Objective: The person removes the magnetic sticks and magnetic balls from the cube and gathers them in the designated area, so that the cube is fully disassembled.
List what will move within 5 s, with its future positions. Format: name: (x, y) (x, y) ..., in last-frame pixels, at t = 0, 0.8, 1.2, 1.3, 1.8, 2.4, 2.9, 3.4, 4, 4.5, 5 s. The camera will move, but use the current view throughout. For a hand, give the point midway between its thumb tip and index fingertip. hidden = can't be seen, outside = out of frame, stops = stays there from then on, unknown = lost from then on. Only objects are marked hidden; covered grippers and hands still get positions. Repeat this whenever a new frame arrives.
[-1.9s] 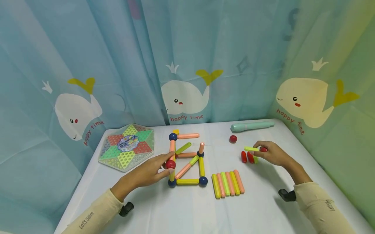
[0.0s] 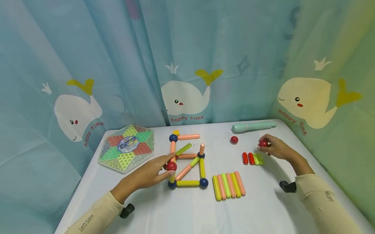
red magnetic ball: (264, 144) (243, 139) stops
long pink magnetic stick: (202, 150) (202, 150) (202, 150) (202, 150) (202, 150) (202, 150) (202, 150) (206, 146) (225, 151) (251, 179) (245, 181)
right hand: (265, 146) (248, 141) (248, 141) (248, 141) (250, 139) (220, 149) (208, 155) (211, 152) (230, 154) (256, 177) (250, 180)

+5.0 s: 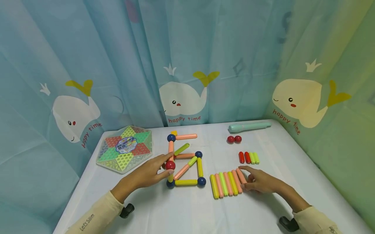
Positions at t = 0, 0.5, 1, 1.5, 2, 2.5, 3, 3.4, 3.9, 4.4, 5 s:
long pink magnetic stick: (186, 136) (186, 136) (186, 136) (186, 136) (184, 137) (182, 138) (182, 137) (186, 138) (185, 138) (181, 136) (203, 139)
right hand: (247, 178) (246, 179) (247, 178) (223, 144) (188, 136) (183, 139) (183, 140) (188, 140) (187, 140) (184, 141) (207, 140)

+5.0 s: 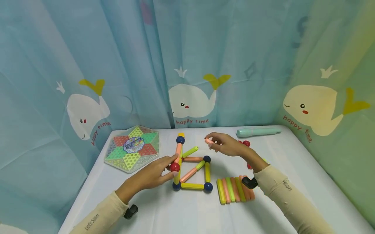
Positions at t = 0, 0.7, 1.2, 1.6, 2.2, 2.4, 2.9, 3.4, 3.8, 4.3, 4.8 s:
long pink magnetic stick: (211, 142) (265, 187) (256, 187) stops
long light green magnetic stick: (190, 151) (190, 151) (190, 151) (190, 151) (190, 151) (190, 151) (187, 154) (187, 153) (187, 152) (218, 153) (262, 182)
right hand: (214, 143) (262, 178) (260, 180) (258, 182) (233, 154) (207, 146) (194, 153) (191, 157) (191, 154) (221, 150) (262, 178)

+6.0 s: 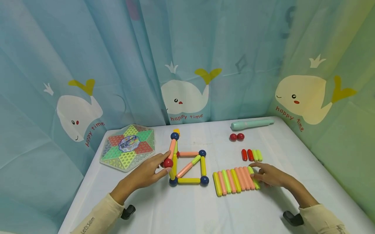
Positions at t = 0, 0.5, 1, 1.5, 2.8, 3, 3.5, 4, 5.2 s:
long light green magnetic stick: (254, 178) (248, 172) stops
magnetic stick and ball cube frame: (186, 164) (186, 164) (186, 164) (186, 165) (182, 165) (178, 164) (172, 163) stops
red magnetic ball: (168, 163) (167, 164) (167, 164) (169, 165) (166, 167) (166, 169) (171, 168) (177, 167) (178, 164)
long yellow magnetic stick: (172, 174) (172, 174) (172, 174) (171, 175) (169, 177) (169, 178) (174, 178) (179, 175) (176, 176)
long pink magnetic stick: (172, 148) (172, 148) (172, 148) (169, 150) (167, 152) (164, 153) (160, 157) (162, 159) (165, 159)
left hand: (177, 161) (171, 148) (181, 142) (178, 142) (177, 141) (171, 142) (160, 148) (164, 155) (172, 161)
right hand: (257, 172) (260, 170) (258, 167) (247, 169) (207, 175) (204, 170) (200, 162) (197, 152) (180, 167)

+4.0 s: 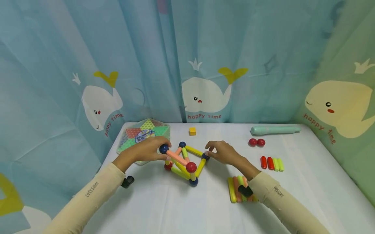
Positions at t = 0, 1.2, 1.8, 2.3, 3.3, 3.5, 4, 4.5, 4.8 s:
red magnetic ball: (191, 167) (192, 165) (205, 159) (266, 144) (268, 140) (268, 140) (266, 140) stops
left hand: (178, 154) (187, 161) (186, 162) (183, 160) (178, 154) stops
right hand: (213, 153) (194, 168) (209, 162) (267, 146) (275, 143) (275, 143) (276, 142) (273, 137) (225, 165)

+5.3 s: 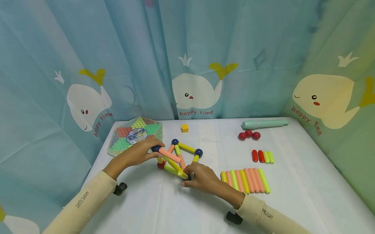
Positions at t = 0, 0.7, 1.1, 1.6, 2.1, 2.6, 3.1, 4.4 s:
long yellow magnetic stick: (183, 175) (187, 169) (189, 167) (216, 169) (222, 181) (219, 181) (219, 186) hidden
right hand: (190, 179) (193, 177) (194, 174) (220, 168) (227, 178) (224, 181) (225, 183) (170, 151)

